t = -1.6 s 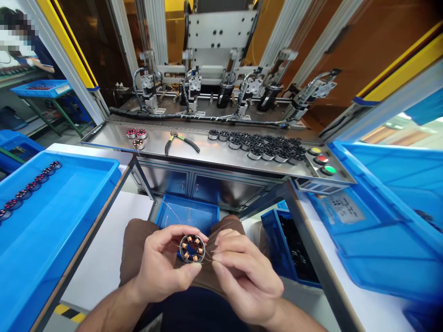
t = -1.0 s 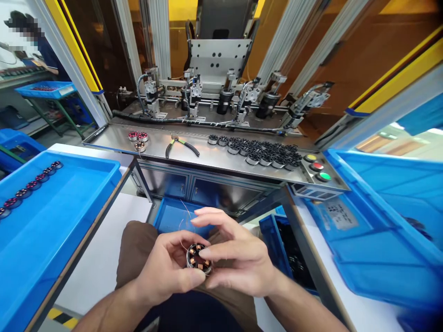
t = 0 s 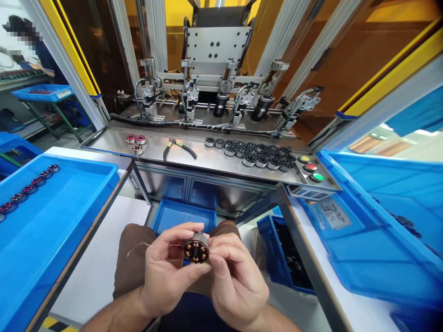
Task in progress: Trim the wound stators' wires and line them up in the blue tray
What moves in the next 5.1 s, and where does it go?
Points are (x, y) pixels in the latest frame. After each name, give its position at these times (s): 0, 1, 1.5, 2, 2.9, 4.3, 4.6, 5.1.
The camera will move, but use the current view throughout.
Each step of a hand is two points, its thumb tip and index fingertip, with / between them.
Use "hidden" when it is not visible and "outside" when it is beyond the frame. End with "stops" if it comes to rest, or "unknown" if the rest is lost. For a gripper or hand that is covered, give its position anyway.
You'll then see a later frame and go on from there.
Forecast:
copper-wound stator: (197, 250) (197, 249) (195, 248) (197, 252) (198, 253) (201, 264) (200, 243) (201, 244)
left hand: (212, 273)/(193, 233) (183, 275)/(187, 239) (201, 277)/(196, 247) (207, 272)/(196, 239) (197, 271)/(200, 241) (191, 234)/(217, 273) (199, 269)/(194, 234) (204, 258)/(217, 240)
right hand: (217, 253)/(209, 259) (215, 249)/(209, 255) (211, 243)/(209, 261) (203, 237)/(204, 256) (213, 250)/(209, 258) (218, 260)/(214, 271) (222, 239)/(220, 254) (225, 243)/(222, 258)

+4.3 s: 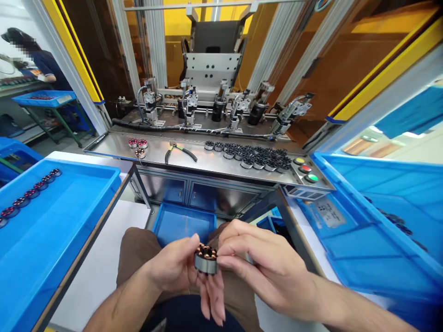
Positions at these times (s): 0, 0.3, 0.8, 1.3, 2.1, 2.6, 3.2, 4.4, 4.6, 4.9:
copper-wound stator: (206, 259) (205, 239) (206, 241) (206, 240) (210, 241) (202, 226) (213, 234) (204, 244) (203, 249) (197, 246)
left hand: (195, 232)/(221, 269) (204, 263)/(198, 232) (209, 253)/(220, 237) (199, 241)/(223, 243) (209, 253)/(209, 226) (203, 241)/(196, 223) (206, 264)/(196, 214) (203, 254)/(212, 235) (202, 259)/(210, 241) (195, 252)/(206, 237)
right hand: (222, 254)/(219, 264) (225, 235)/(224, 249) (229, 238)/(226, 252) (224, 232)/(222, 245) (228, 228)/(226, 240) (207, 242)/(210, 261) (213, 248)/(206, 232) (227, 239)/(225, 247) (226, 242)/(228, 229) (209, 256)/(207, 259)

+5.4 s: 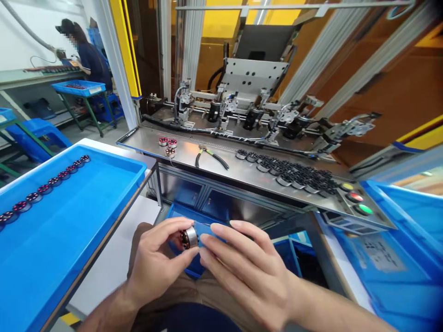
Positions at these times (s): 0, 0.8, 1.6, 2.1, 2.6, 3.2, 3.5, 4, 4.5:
copper-wound stator: (189, 238) (168, 233) (179, 245) (207, 247) (209, 246) (207, 248) (208, 248) (211, 252) (210, 254)
green and black cutting pliers: (208, 155) (200, 152) (242, 239) (228, 290) (228, 282) (227, 283) (226, 283) (226, 277) (230, 267)
left hand: (192, 247)/(191, 225) (171, 242)/(167, 222) (184, 254)/(180, 230) (209, 258)/(210, 235) (212, 257)/(211, 234) (202, 251)/(210, 241) (204, 253)/(213, 242) (205, 257)/(214, 246) (208, 269)/(213, 252)
right hand: (227, 272)/(210, 258) (191, 157)/(207, 144) (232, 254)/(227, 222) (233, 313)/(220, 268) (236, 305)/(224, 264) (237, 302)/(225, 258) (235, 304)/(222, 259) (234, 299)/(225, 255) (236, 291)/(228, 250)

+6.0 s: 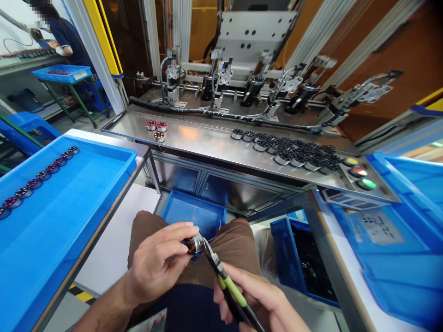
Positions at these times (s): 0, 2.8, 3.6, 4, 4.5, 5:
copper-wound stator: (195, 243) outside hidden hidden hidden hidden
green and black cutting pliers: (227, 281) (199, 135) (197, 132) (198, 131) (206, 138) (206, 138)
copper-wound stator: (159, 136) (159, 136) (153, 132) (136, 121) (182, 222) (200, 248)
left hand: (186, 252)/(190, 252) outside (154, 127)/(152, 124) (149, 126)/(131, 112) (185, 231)/(166, 207) (201, 264)/(185, 229)
right hand: (237, 320)/(217, 261) (200, 141)/(200, 135) (193, 138)/(194, 130) (192, 136)/(193, 128) (193, 228)/(201, 238) (226, 287)/(208, 270)

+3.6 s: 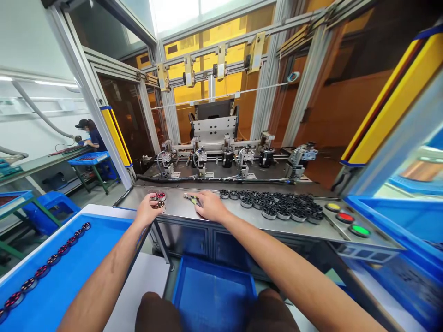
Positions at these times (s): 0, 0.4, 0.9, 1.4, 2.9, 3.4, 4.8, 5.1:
green and black cutting pliers: (195, 200) (195, 201) (198, 212) stops
copper-wound stator: (159, 205) (146, 203) (179, 309) outside outside outside outside outside
left hand: (160, 200)/(159, 196) (156, 203)/(143, 193) (187, 320)/(166, 291) outside/(180, 316) outside/(208, 312) outside/(212, 304) outside/(210, 323) outside/(214, 325)
right hand: (193, 205)/(193, 198) (191, 205)/(192, 197) (189, 315)/(202, 329) outside outside outside (229, 326)/outside outside

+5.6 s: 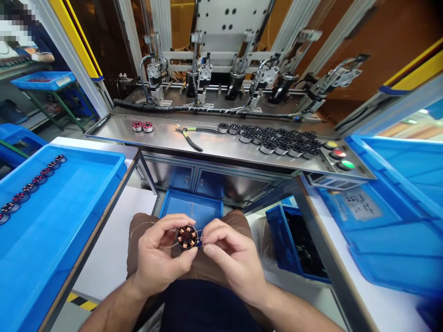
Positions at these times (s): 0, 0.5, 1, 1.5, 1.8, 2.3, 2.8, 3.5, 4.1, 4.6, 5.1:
copper-wound stator: (188, 238) (191, 244) (192, 248) (195, 252) (201, 256) (202, 252) (201, 241) (201, 252) (205, 247) (203, 245) (201, 243)
left hand: (194, 247)/(191, 225) (195, 254)/(197, 230) (195, 263)/(203, 236) (200, 267)/(206, 238) (211, 280)/(215, 248) (216, 268)/(203, 239) (198, 259)/(210, 238) (181, 270)/(189, 239) (215, 274)/(203, 241) (213, 270)/(202, 233) (202, 284)/(190, 233)
right hand: (204, 246)/(206, 248) (212, 242)/(211, 252) (215, 252)/(209, 255) (215, 269)/(211, 243) (210, 282)/(202, 273) (226, 258)/(216, 258) (220, 243)/(214, 249) (220, 246)/(215, 256) (218, 237)/(219, 256) (212, 234)/(213, 252) (217, 241)/(212, 247)

